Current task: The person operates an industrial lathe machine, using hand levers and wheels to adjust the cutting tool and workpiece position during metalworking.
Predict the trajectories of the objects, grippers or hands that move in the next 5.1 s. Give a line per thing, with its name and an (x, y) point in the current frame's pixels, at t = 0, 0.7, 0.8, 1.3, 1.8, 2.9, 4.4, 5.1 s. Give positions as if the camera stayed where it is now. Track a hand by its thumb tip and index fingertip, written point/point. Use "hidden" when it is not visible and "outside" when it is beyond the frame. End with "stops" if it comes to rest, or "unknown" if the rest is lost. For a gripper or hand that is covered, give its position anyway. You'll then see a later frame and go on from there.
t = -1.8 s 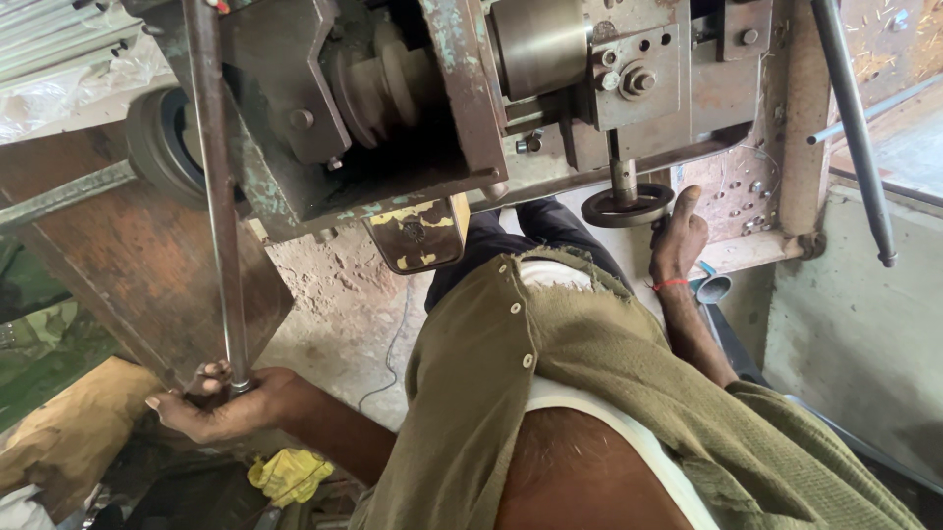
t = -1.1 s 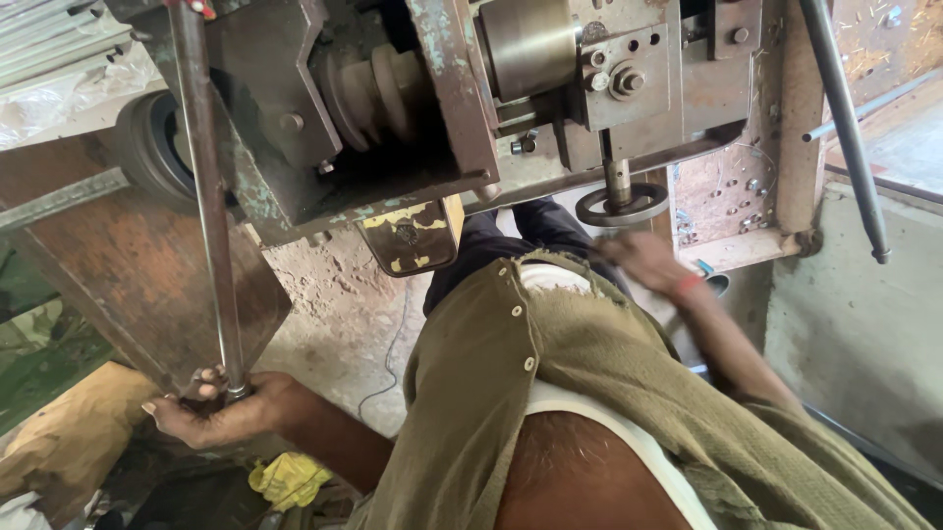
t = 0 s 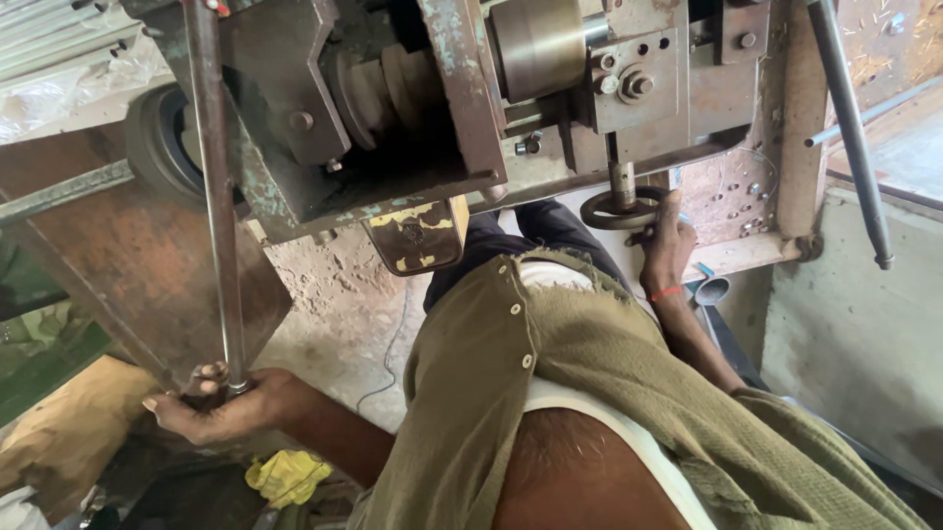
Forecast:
left hand: (204, 381)/(165, 397) (190, 405)/(152, 395) (199, 384)/(155, 396) (213, 360)/(158, 398) (194, 397)/(158, 402) (217, 377)/(180, 406) (221, 379)/(172, 410) (188, 410)/(154, 397)
right hand: (674, 200)/(639, 220) (679, 199)/(647, 232) (627, 215)/(619, 242) (603, 241)/(602, 244) (596, 238)/(601, 223) (694, 193)/(657, 233) (658, 218)/(653, 210) (697, 190)/(656, 230)

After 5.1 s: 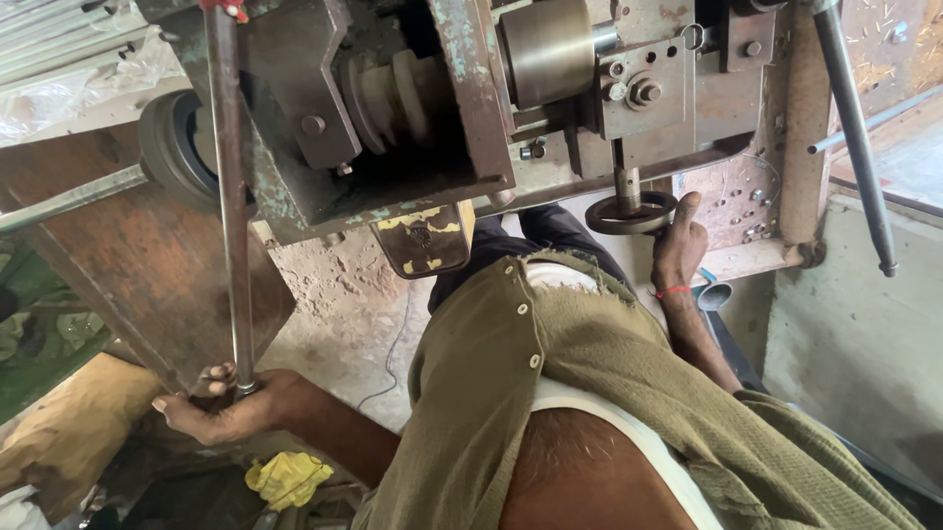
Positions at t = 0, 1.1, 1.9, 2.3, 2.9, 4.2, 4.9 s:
long steel lever with red joint: (231, 197) (229, 198) (231, 202) (232, 198) (231, 197) (159, 243) (201, 243)
black lathe handwheel: (631, 212) (629, 211) (630, 215) (632, 213) (632, 210) (585, 217) (585, 217)
left hand: (189, 406)/(154, 394) (219, 368)/(178, 406) (204, 392)/(162, 410) (211, 385)/(175, 403) (171, 420)/(161, 388) (184, 436)/(205, 420) (280, 379)/(288, 377)
right hand: (698, 193)/(656, 233) (604, 250)/(601, 253) (583, 234)/(590, 222) (695, 205)/(653, 235) (621, 223)/(627, 256) (629, 180)/(617, 163) (641, 113)/(639, 118)

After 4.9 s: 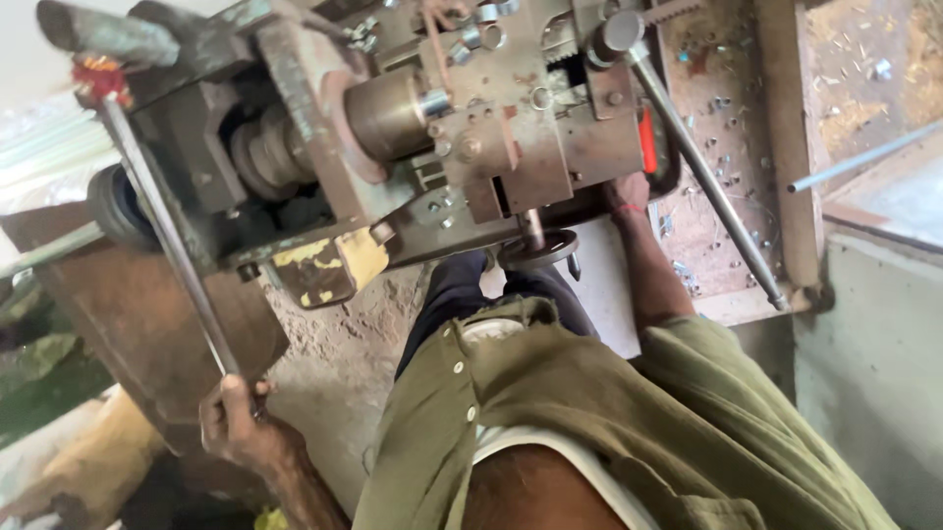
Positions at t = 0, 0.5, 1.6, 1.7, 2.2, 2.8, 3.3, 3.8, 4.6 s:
long steel lever with red joint: (167, 236) (202, 189) (219, 189) (219, 190) (223, 194) (229, 198) (233, 195) (235, 194) (201, 208)
short steel pipe: hidden (647, 249) (592, 39) (582, 59) (554, 63) (547, 59) (555, 60) (555, 63) (654, 246)
left hand: (229, 383)/(238, 382) (253, 343)/(252, 344) (264, 341)/(264, 344) (265, 342)/(265, 345) (268, 338)/(269, 343) (273, 340)/(274, 341) (276, 339)/(275, 339) (277, 337)/(277, 338) (160, 387)/(200, 352)
right hand: (606, 156)/(606, 161) (642, 279)/(636, 274) (607, 79)/(616, 55) (602, 91)/(611, 65) (590, 79)/(585, 87) (582, 58)/(576, 77) (589, 63)/(583, 83) (586, 66)/(583, 90) (627, 249)/(625, 282)

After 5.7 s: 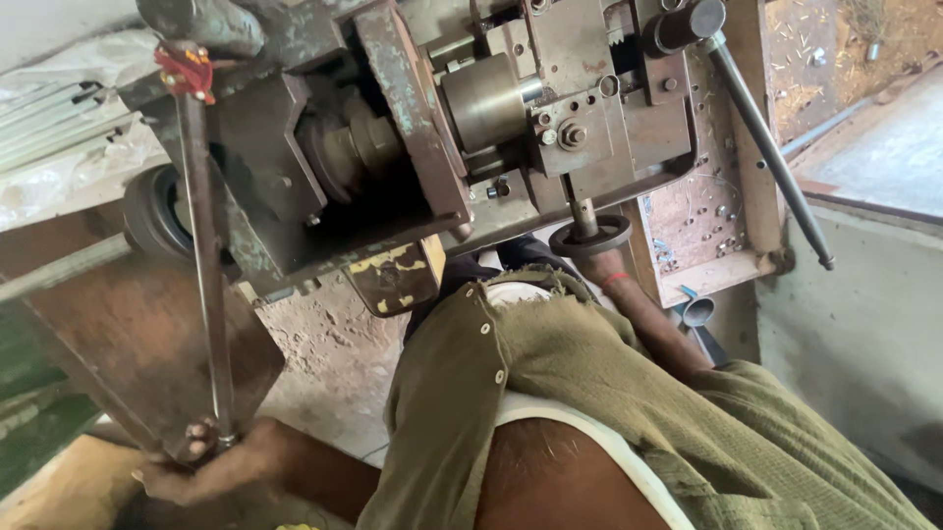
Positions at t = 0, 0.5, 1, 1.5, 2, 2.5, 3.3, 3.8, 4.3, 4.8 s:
long steel lever with red joint: (206, 253) (194, 235) (198, 203) (193, 203) (190, 200) (190, 204) (205, 198) (242, 202) (206, 179) (212, 182)
black lathe handwheel: (589, 236) (586, 229) (583, 222) (579, 229) (572, 221) (569, 220) (574, 225) (600, 227) (572, 231) (574, 230)
left hand: (184, 447)/(146, 463) (129, 466)/(129, 439) (88, 421)/(114, 405) (84, 418)/(99, 403) (142, 384)/(105, 403) (90, 422)/(110, 395) (97, 420)/(107, 399) (200, 372)/(131, 412) (149, 365)/(98, 379) (191, 361)/(138, 393)
right hand: (564, 241)/(563, 237) (595, 239)/(593, 225) (626, 240)/(600, 243) (617, 254)/(607, 238) (613, 238)/(586, 263) (642, 232)/(605, 263) (653, 227)/(614, 263) (560, 243)/(563, 257) (553, 240)/(559, 242) (578, 243)/(586, 225)

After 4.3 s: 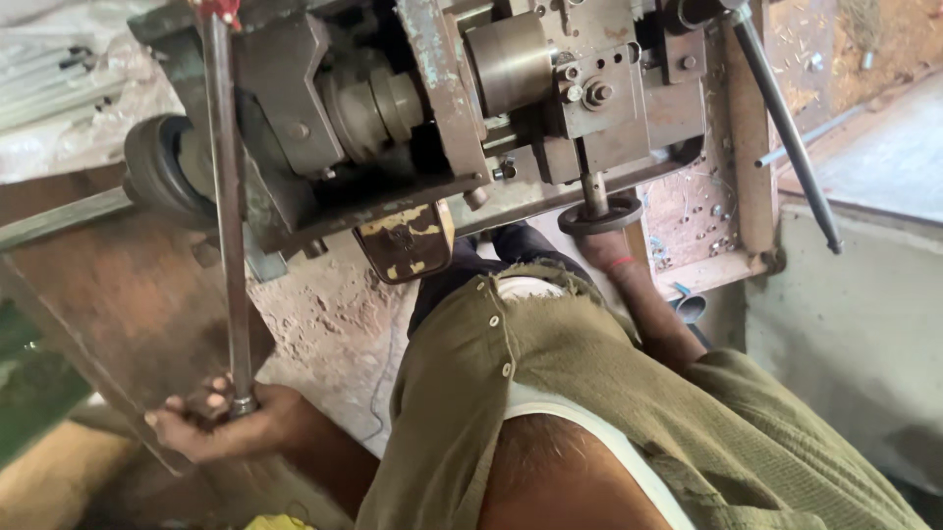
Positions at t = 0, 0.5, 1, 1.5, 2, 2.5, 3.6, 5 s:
long steel lever with red joint: (228, 203) (238, 208) (246, 222) (226, 221) (218, 232) (215, 224) (212, 222) (223, 226)
left hand: (202, 392)/(157, 411) (242, 386)/(200, 424) (222, 425)/(213, 414) (190, 432)/(150, 448) (167, 454)/(144, 434) (186, 398)/(145, 439) (144, 451)/(162, 428) (150, 447)/(175, 427)
right hand: (575, 221)/(580, 222) (600, 222)/(607, 202) (594, 223)/(606, 219) (563, 230)/(562, 228) (575, 245)/(575, 244) (667, 210)/(631, 247) (622, 238)/(613, 245) (652, 212)/(623, 230)

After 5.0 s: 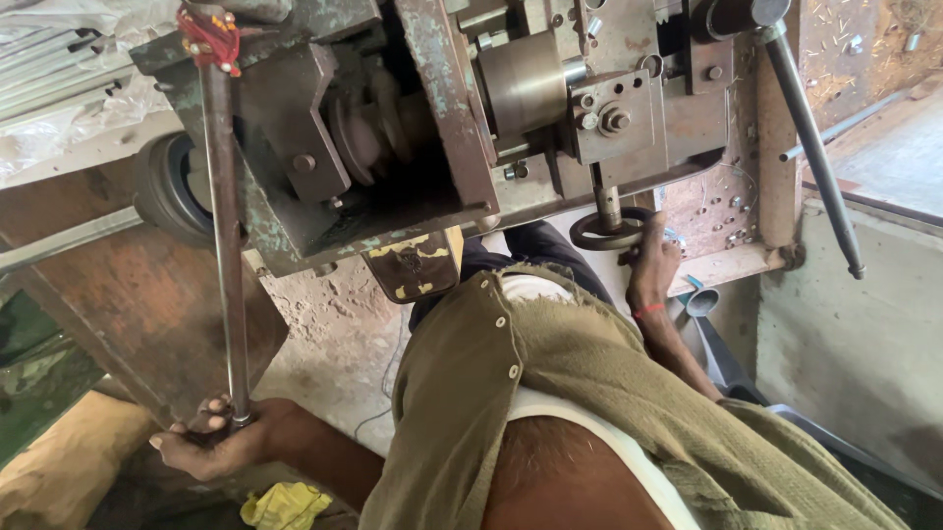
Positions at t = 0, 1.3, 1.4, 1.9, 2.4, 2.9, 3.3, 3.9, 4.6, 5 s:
left hand: (155, 448)/(180, 429) (155, 453)/(175, 431) (160, 453)/(177, 429) (187, 449)/(180, 423) (156, 449)/(173, 425) (158, 452)/(174, 423) (161, 454)/(178, 422) (165, 455)/(161, 427) (202, 402)/(156, 447) (219, 403)/(187, 433)
right hand: (658, 221)/(628, 237) (605, 227)/(599, 226) (635, 242)/(626, 248) (603, 231)/(608, 228) (581, 245)/(580, 246) (671, 212)/(637, 247) (672, 210)/(640, 248) (622, 234)/(619, 239) (574, 243)/(574, 236) (581, 229)/(592, 222)

